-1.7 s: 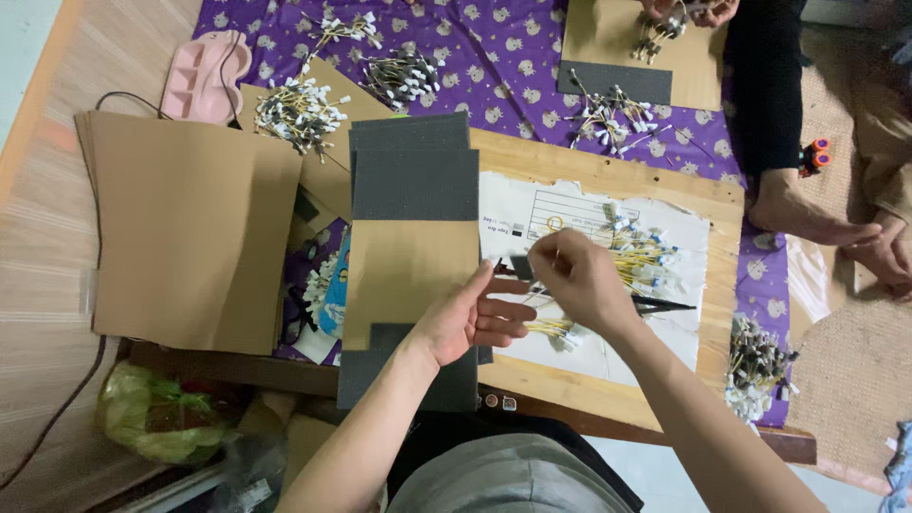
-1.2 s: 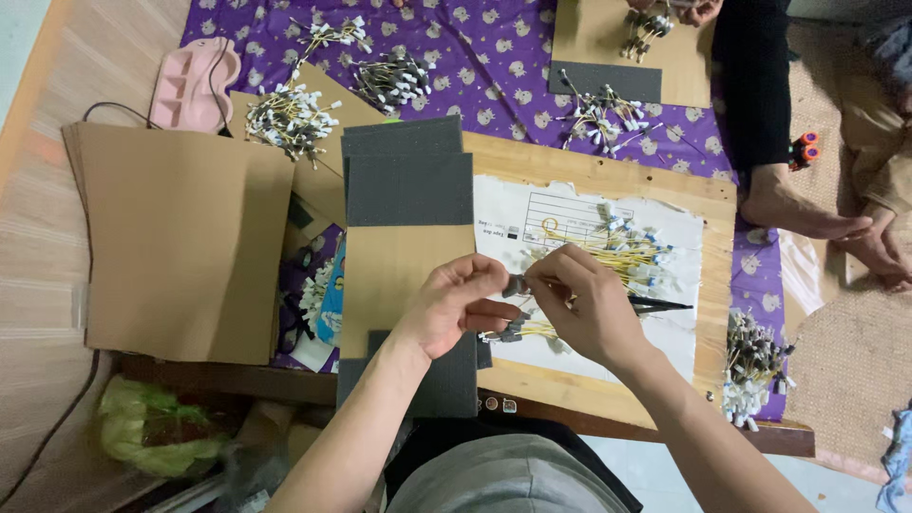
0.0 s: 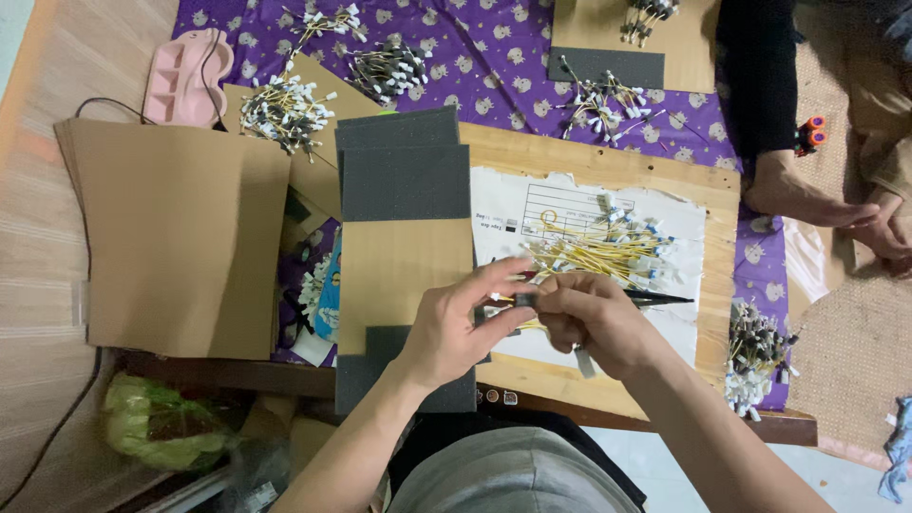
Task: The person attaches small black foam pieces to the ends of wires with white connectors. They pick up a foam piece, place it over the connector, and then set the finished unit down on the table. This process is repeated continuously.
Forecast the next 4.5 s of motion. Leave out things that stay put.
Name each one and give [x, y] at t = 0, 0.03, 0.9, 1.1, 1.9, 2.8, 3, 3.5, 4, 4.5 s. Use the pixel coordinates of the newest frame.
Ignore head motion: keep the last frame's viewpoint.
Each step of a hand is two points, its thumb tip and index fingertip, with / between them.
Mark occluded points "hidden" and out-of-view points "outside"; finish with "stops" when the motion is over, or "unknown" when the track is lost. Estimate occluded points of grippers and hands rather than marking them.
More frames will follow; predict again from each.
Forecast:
yellow wire with white connectors: hidden hidden hidden [564, 223] [535, 274] [524, 270] stops
left hand: [530, 317]/[527, 258] [531, 318]/[528, 262] [440, 319]/[435, 299] [426, 342]/[427, 310] [374, 363]/[374, 315] [491, 291]/[495, 287] [505, 294]/[504, 291] [506, 294]/[502, 292] [507, 293]/[501, 292] [512, 275]/[507, 282]
right hand: [547, 298]/[551, 308] [547, 300]/[552, 311] [566, 231]/[558, 230] [572, 218]/[573, 214] [547, 268]/[547, 260] [528, 281]/[528, 266] stops

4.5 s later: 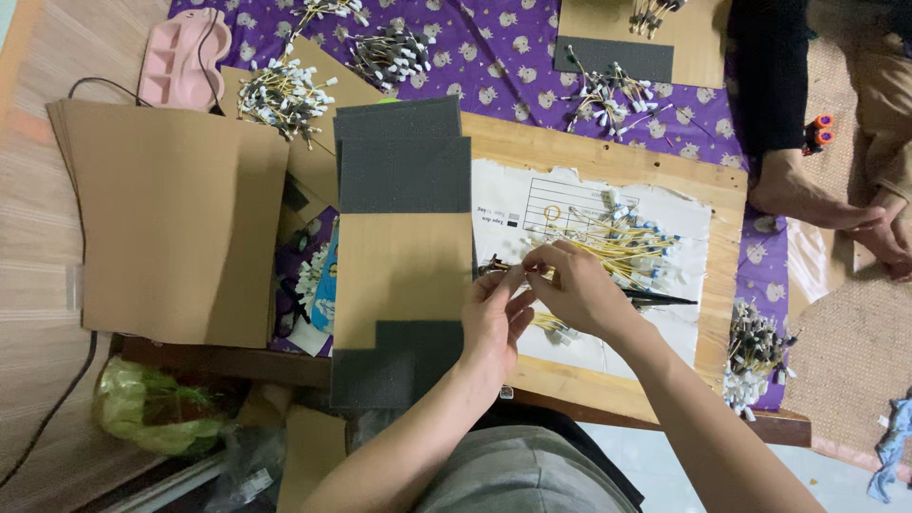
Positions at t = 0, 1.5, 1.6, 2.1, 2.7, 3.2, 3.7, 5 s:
yellow wire with white connectors: [527, 269] [527, 300] [527, 300] [545, 321] hidden hidden hidden hidden
small black foam piece: [516, 274] [522, 297] [524, 304] hidden hidden hidden hidden hidden
yellow wire with white connectors: hidden hidden hidden hidden hidden [627, 213] [521, 269] [523, 271]
small black foam piece: hidden hidden hidden hidden hidden [374, 349] [444, 302] [509, 281]
left hand: [514, 270]/[508, 277] [479, 263]/[512, 260] [508, 296]/[520, 263] [538, 319]/[536, 309] [371, 352]/[366, 317] [385, 353]/[365, 338] [441, 310]/[443, 290] [507, 280]/[505, 281]
right hand: [530, 278]/[527, 264] [546, 312]/[544, 305] [547, 314]/[546, 306] [595, 296]/[586, 281] [612, 227]/[614, 223] [632, 214]/[626, 199] [518, 274]/[523, 266] [526, 282]/[529, 269]

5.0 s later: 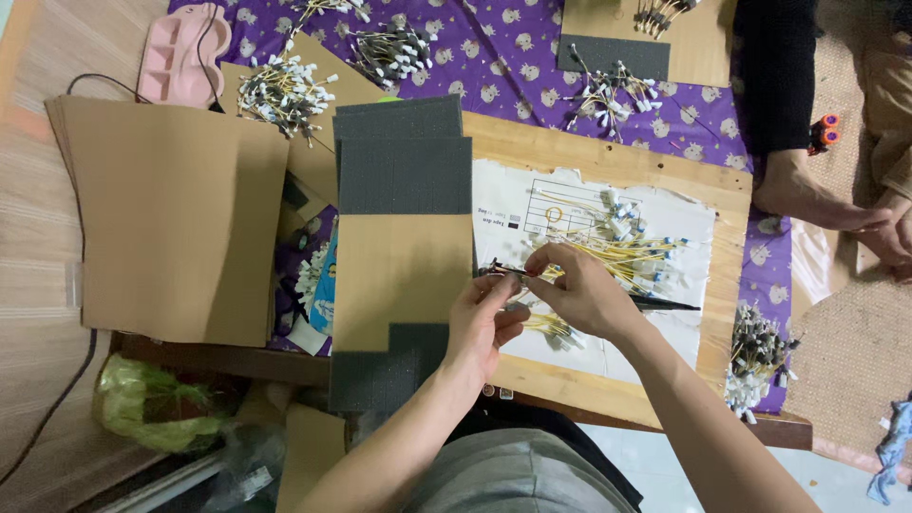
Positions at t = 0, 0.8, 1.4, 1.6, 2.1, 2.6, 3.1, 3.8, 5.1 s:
yellow wire with white connectors: [524, 272] [533, 285] [536, 292] [531, 297] [533, 317] [510, 321] [510, 321] [510, 321] hidden
small black foam piece: [510, 282] [522, 286] [523, 286] [525, 295] [525, 317] [499, 319] [499, 319] [499, 319] hidden
yellow wire with white connectors: hidden hidden hidden hidden hidden hidden [626, 171] [524, 275] [532, 274]
small black foam piece: hidden hidden hidden hidden hidden hidden hidden [464, 298] [514, 281]
left hand: [508, 281]/[506, 282] [493, 270]/[520, 277] [499, 281]/[510, 247] [517, 316]/[515, 248] [528, 327]/[537, 287] [436, 307]/[441, 292] [400, 354]/[391, 338] [455, 301]/[459, 292] [501, 267]/[515, 302]
right hand: [528, 284]/[531, 270] [541, 295]/[539, 283] [548, 305]/[547, 293] [546, 304]/[548, 303] [549, 318]/[553, 331] [574, 204]/[575, 201] [632, 156]/[626, 141] [524, 278]/[521, 269] [532, 274]/[531, 265]

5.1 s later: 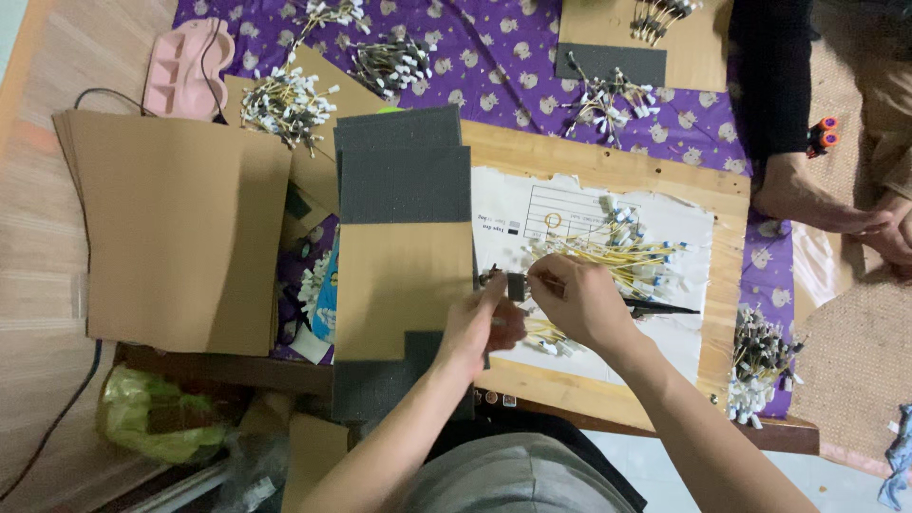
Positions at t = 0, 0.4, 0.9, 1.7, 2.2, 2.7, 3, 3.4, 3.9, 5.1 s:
yellow wire with white connectors: [533, 279] [535, 283] [533, 293] [532, 318] [537, 326] hidden hidden hidden hidden hidden
small black foam piece: [516, 286] [522, 265] [522, 291] [523, 318] [520, 320] hidden hidden hidden hidden hidden
yellow wire with white connectors: hidden hidden hidden hidden hidden [670, 186] [657, 183] [517, 273] [527, 276] [532, 283]
small black foam piece: hidden hidden hidden hidden hidden hidden [414, 342] [444, 307] [516, 287] [520, 289]
left hand: [502, 273]/[516, 307] [467, 249]/[531, 272] [522, 303]/[529, 266] [521, 336]/[524, 282] [500, 317]/[502, 303] [421, 355]/[418, 325] [421, 358]/[404, 344] [436, 315]/[425, 299] [505, 299]/[503, 295] [514, 290]/[519, 299]
right hand: [534, 280]/[532, 270] [548, 292]/[548, 279] [542, 299]/[541, 290] [536, 317]/[536, 326] [627, 256]/[614, 243] [669, 178]/[667, 174] [659, 180]/[656, 168] [513, 277]/[512, 272] [534, 288]/[523, 269] [534, 281]/[535, 273]

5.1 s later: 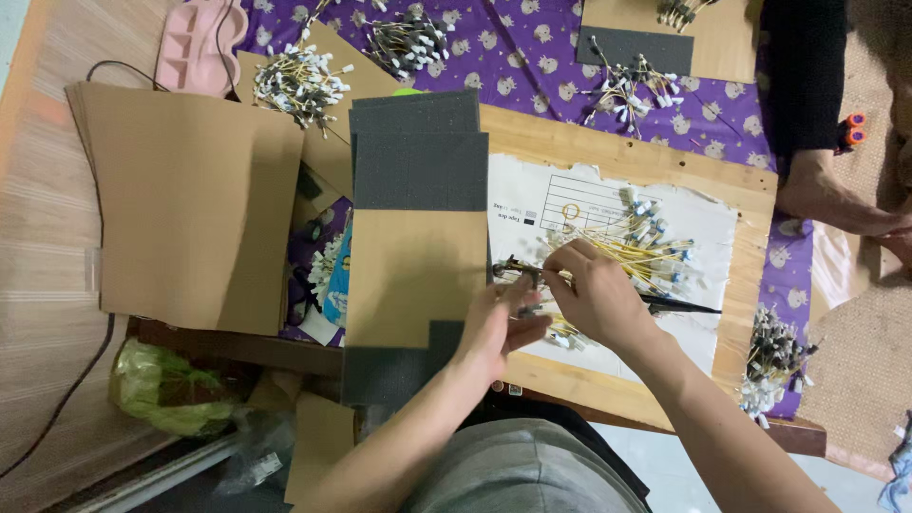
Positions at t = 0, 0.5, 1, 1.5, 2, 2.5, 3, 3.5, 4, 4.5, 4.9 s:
yellow wire with white connectors: [543, 274] [549, 284] [541, 290] [545, 312] [515, 312] [500, 309] [500, 309] hidden hidden hidden hidden
small black foam piece: [530, 279] [536, 287] [533, 285] [533, 311] [506, 308] [486, 305] [486, 305] hidden hidden hidden hidden
yellow wire with white connectors: hidden hidden hidden hidden hidden [631, 205] [531, 259] [541, 259] [540, 262] [549, 266] [548, 273]
small black foam piece: hidden hidden hidden hidden hidden hidden [427, 339] [518, 273] [527, 267] [536, 259] [536, 274]
left hand: [523, 280]/[529, 289] [510, 261]/[542, 270] [500, 261]/[525, 243] [531, 326]/[544, 275] [532, 326]/[536, 303] [436, 349]/[439, 310] [437, 349]/[417, 329] [513, 283]/[508, 278] [519, 277]/[518, 276] [505, 275]/[526, 295] [512, 265]/[535, 267]
right hand: [546, 272]/[547, 263] [557, 291]/[554, 278] [556, 300]/[553, 288] [550, 321]/[549, 309] [640, 262]/[623, 239] [644, 214]/[642, 204] [531, 263]/[527, 255] [547, 269]/[538, 249] [547, 270]/[536, 251] [555, 262]/[555, 251] [558, 288]/[555, 276]

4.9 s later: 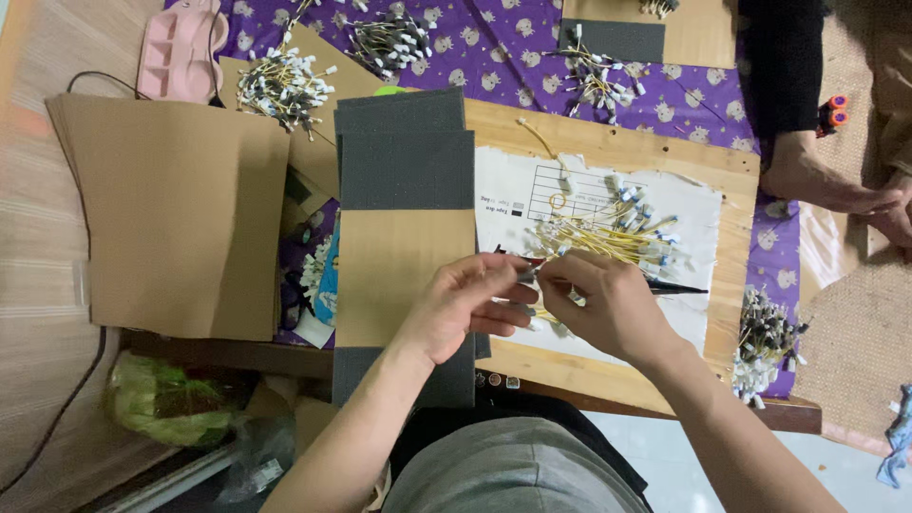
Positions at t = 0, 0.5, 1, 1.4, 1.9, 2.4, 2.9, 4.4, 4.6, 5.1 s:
yellow wire with white connectors: [537, 272] [533, 278] [531, 288] [528, 308] [496, 321] hidden hidden hidden hidden hidden
small black foam piece: [524, 274] [521, 280] [523, 288] [520, 307] hidden hidden hidden hidden hidden hidden
yellow wire with white connectors: [546, 145] [546, 145] [546, 145] [546, 145] [552, 155] [575, 191] [519, 260] [532, 260] [530, 276] [540, 282]
small black foam piece: hidden hidden hidden hidden hidden [437, 359] [460, 305] [523, 264] [521, 261] [530, 278]
left hand: [499, 266]/[524, 266] [514, 289]/[516, 257] [493, 254]/[509, 234] [519, 310]/[522, 291] [449, 336]/[449, 316] [445, 366]/[429, 340] [453, 315]/[435, 314] [507, 270]/[525, 294] [470, 250]/[524, 270] [515, 289]/[519, 258]
right hand: [546, 287]/[544, 275] [547, 290]/[549, 279] [547, 299]/[545, 287] [541, 308]/[541, 298] [559, 165]/[562, 159] [589, 193]/[588, 188] [528, 255]/[520, 247] [538, 258]/[538, 250] [546, 281]/[546, 273] [552, 295]/[553, 284]

